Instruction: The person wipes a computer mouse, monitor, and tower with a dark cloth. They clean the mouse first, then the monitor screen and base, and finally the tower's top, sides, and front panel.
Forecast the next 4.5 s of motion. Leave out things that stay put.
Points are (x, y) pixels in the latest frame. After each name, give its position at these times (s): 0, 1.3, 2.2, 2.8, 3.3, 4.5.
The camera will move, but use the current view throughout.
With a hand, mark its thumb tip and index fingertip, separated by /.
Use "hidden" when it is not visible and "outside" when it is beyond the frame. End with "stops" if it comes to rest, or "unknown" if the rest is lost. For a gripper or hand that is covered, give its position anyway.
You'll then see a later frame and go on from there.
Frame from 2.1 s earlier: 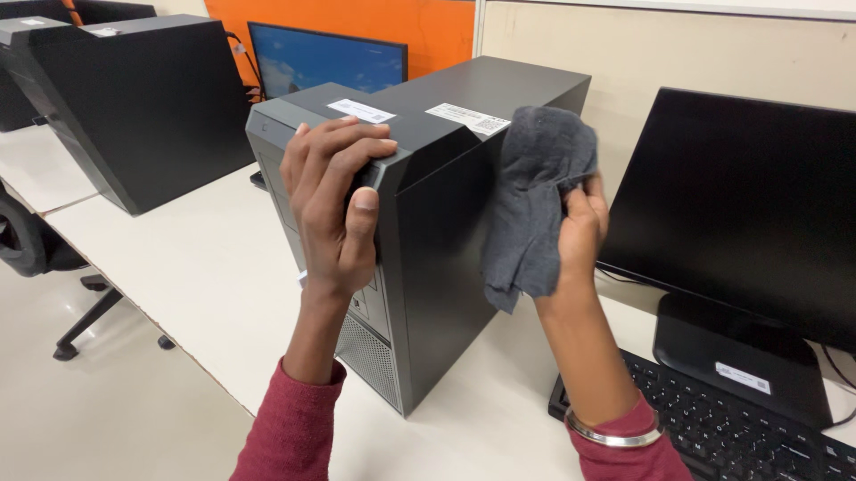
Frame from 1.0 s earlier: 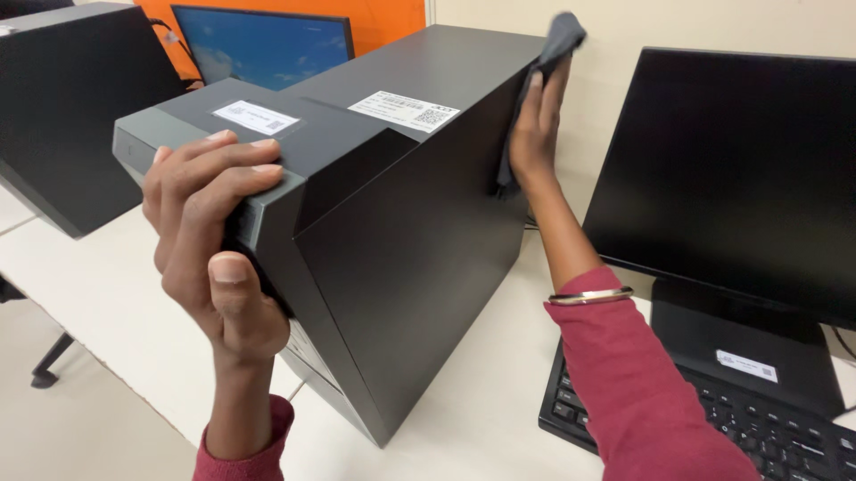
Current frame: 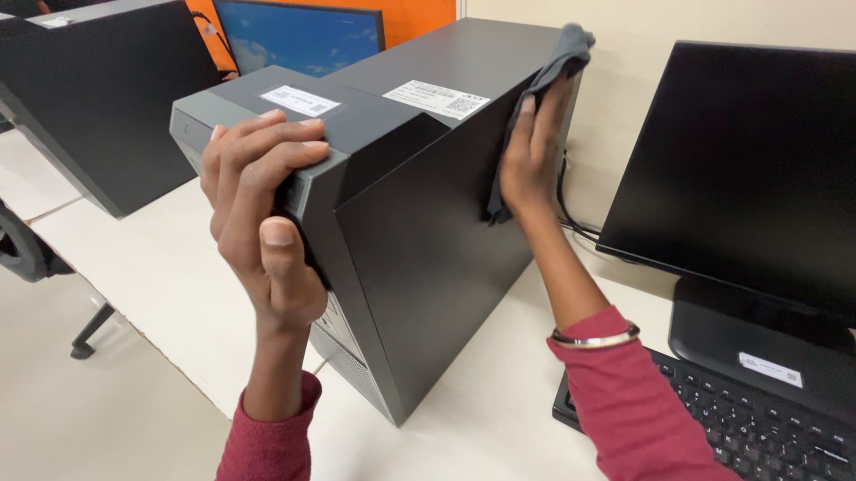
dark grey cloth: (542, 100) (476, 128) (550, 64) (518, 33) (432, 100) (523, 171)
black Acer computer tower: (401, 211) (428, 201) (401, 217) (355, 145) (362, 172) (402, 202)
left hand: (270, 223)/(322, 157) (282, 229)/(331, 176) (266, 240)/(324, 173) (256, 198)/(335, 159) (255, 219)/(328, 171) (262, 227)/(313, 164)
right hand: (525, 105)/(561, 70) (454, 119)/(428, 109) (569, 43)/(555, 37) (490, 21)/(496, 9) (344, 98)/(301, 71) (480, 203)/(527, 152)

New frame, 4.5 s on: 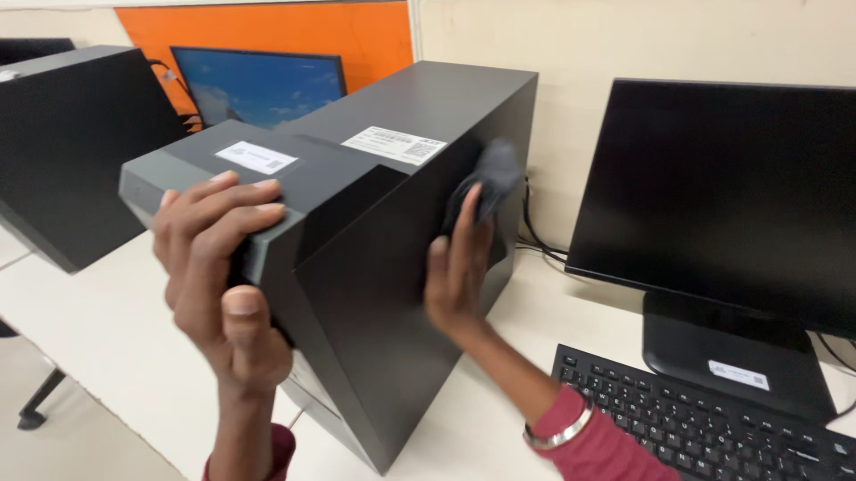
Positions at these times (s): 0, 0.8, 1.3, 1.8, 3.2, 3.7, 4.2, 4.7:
dark grey cloth: (481, 198) (499, 186) (514, 220) (501, 126) (443, 231) (496, 306) (419, 216) (402, 370)
black Acer computer tower: (368, 247) (403, 231) (409, 240) (412, 248) (409, 254) (436, 272) (419, 302) (395, 313)
left hand: (234, 290)/(279, 217) (248, 290)/(282, 225) (270, 294)/(289, 219) (269, 305)/(296, 215) (283, 304)/(302, 213) (299, 292)/(320, 212) (291, 294)/(326, 211) (251, 333)/(315, 215)
right hand: (445, 231)/(484, 180) (481, 203)/(509, 168) (512, 218)/(532, 206) (480, 149)/(514, 107) (415, 299)/(446, 227) (484, 307)/(506, 286) (397, 286)/(413, 191) (382, 448)/(373, 368)

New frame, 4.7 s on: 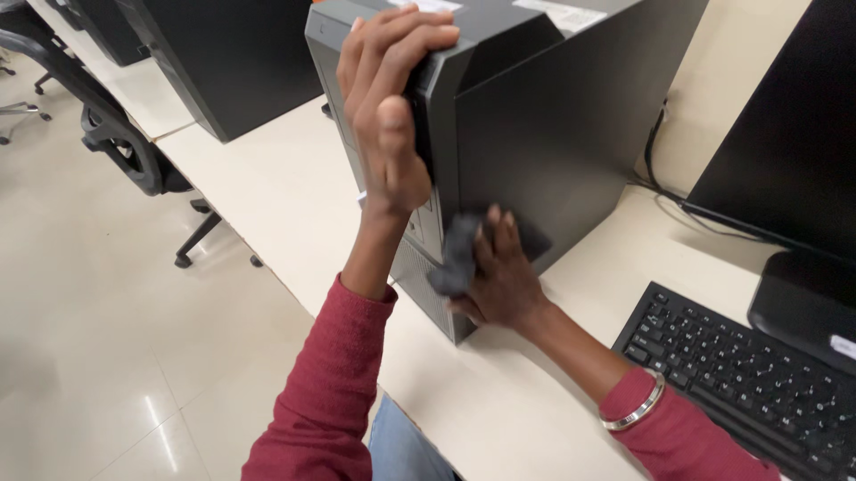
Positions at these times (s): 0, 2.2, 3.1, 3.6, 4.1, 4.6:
dark grey cloth: (475, 247) (617, 199) (683, 14) outside (481, 199) (467, 199)
black Acer computer tower: (502, 140) (509, 119) (505, 97) (496, 129) (482, 131) (466, 124)
left hand: (390, 111)/(448, 42) (390, 142)/(407, 69) (363, 121)/(438, 38) (345, 119)/(426, 37) (338, 121)/(427, 36) (321, 122)/(430, 31)
right hand: (443, 307)/(450, 238) (637, 172)/(620, 175) (610, 61)/(655, 0) (478, 55)/outside (423, 255)/(455, 185) (422, 258)/(454, 171)

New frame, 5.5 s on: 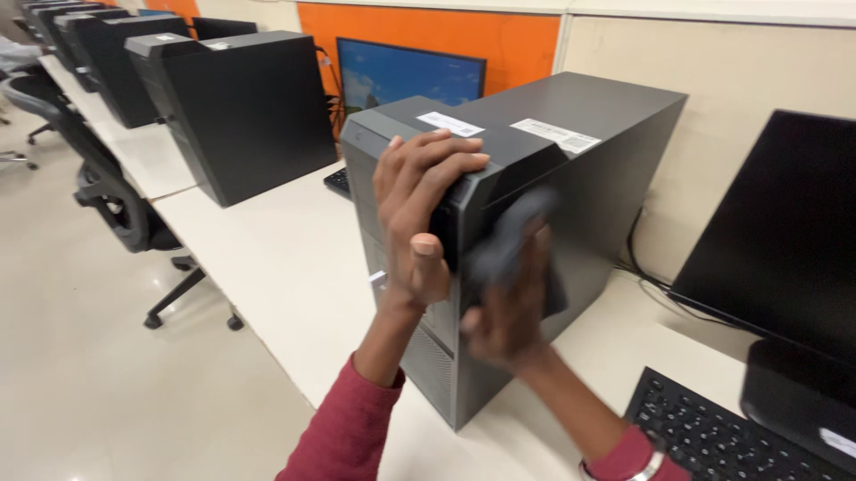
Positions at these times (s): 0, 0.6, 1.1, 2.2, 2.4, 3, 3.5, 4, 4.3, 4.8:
dark grey cloth: (511, 254) (535, 197) (530, 220) (577, 170) (553, 213) (515, 183) (521, 186) (414, 142) (489, 159) (405, 146)
black Acer computer tower: (508, 234) (492, 238) (513, 233) (465, 224) (453, 230) (464, 230) (453, 236) (437, 243) (444, 232) (465, 235)
left hand: (415, 242)/(475, 164) (435, 230)/(483, 155) (333, 162)/(351, 123) (379, 213)/(433, 189) (378, 215)/(430, 178) (393, 223)/(440, 187) (403, 212)/(425, 160) (398, 200)/(418, 152) (404, 198)/(427, 150) (410, 204)/(440, 176)
right hand: (472, 305)/(503, 225) (487, 254)/(520, 182) (446, 260)/(526, 197) (487, 229)/(589, 167) (504, 230)/(586, 190) (479, 208)/(512, 177) (515, 199)/(512, 166) (371, 150)/(386, 113) (437, 165)/(458, 126) (354, 163)/(373, 120)

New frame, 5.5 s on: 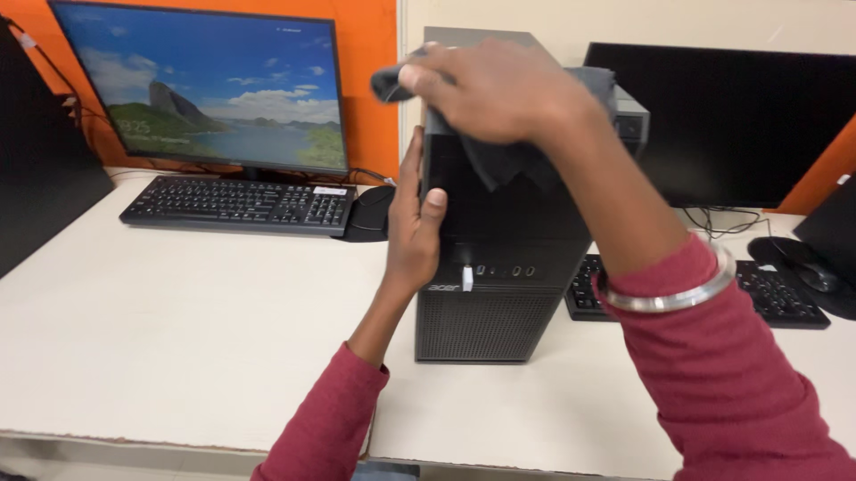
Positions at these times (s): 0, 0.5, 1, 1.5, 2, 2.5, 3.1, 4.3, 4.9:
dark grey cloth: (508, 120) (614, 140) (512, 122) (570, 170) (556, 242) (565, 242) (536, 258) (537, 237) (578, 242)
black Acer computer tower: (506, 207) (506, 201) (508, 209) (523, 207) (511, 207) (518, 213) (519, 203) (531, 209) (536, 218)
left hand: (439, 189)/(415, 131) (440, 197)/(418, 134) (386, 190)/(416, 137) (392, 100)/(443, 55) (406, 94)/(452, 88) (416, 105)/(460, 96) (416, 107)/(459, 104) (423, 115)/(464, 112) (432, 137)/(440, 109)
right hand: (418, 79)/(422, 71) (548, 90)/(567, 96) (403, 136)/(413, 77) (513, 221)/(509, 177) (502, 291)/(505, 225) (510, 294)/(542, 228) (476, 322)/(519, 246) (501, 322)/(503, 243) (502, 317)/(551, 257)

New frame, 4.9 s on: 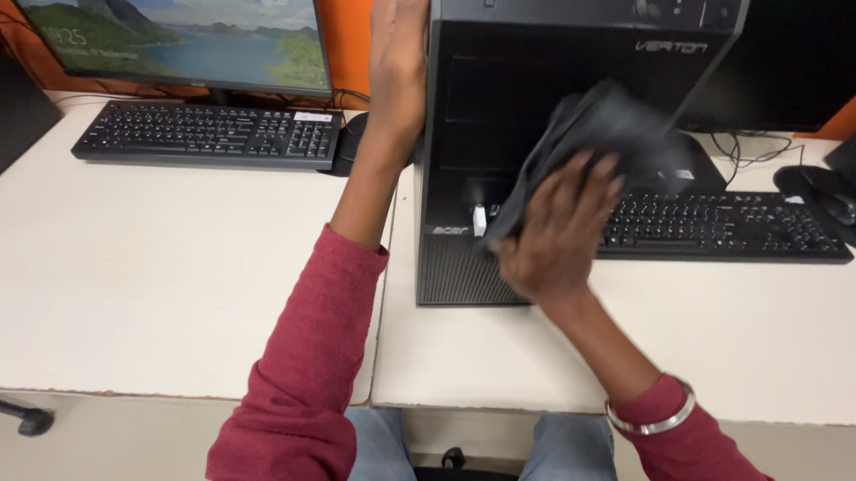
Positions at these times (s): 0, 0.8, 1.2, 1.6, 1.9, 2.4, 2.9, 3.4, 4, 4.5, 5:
dark grey cloth: (588, 154) (422, 130) (435, 198) (480, 281) (532, 195) (499, 280) (480, 274) (415, 152) (457, 291) (463, 282) (561, 230)
black Acer computer tower: (542, 127) (558, 134) (559, 140) (535, 166) (525, 170) (516, 177) (524, 170) (545, 159) (529, 185) (522, 197) (517, 198)
left hand: (422, 21)/outside (320, 110)/(427, 89) (349, 168)/(420, 130) (359, 190)/(405, 141) (386, 203)/(401, 142) (386, 211)/(397, 151) (361, 199)/(408, 150) (320, 181)/(401, 168) (343, 206)/(411, 170) (395, 235)/(403, 179) (403, 244)/(400, 180)
right hand: (497, 239)/(556, 172) (347, 224)/(413, 118) (369, 272)/(422, 198) (437, 319)/(474, 271) (458, 273)/(513, 185) (445, 327)/(482, 266) (418, 336)/(464, 265) (329, 246)/(411, 152) (431, 353)/(450, 289) (413, 349)/(433, 285) (466, 286)/(533, 234)

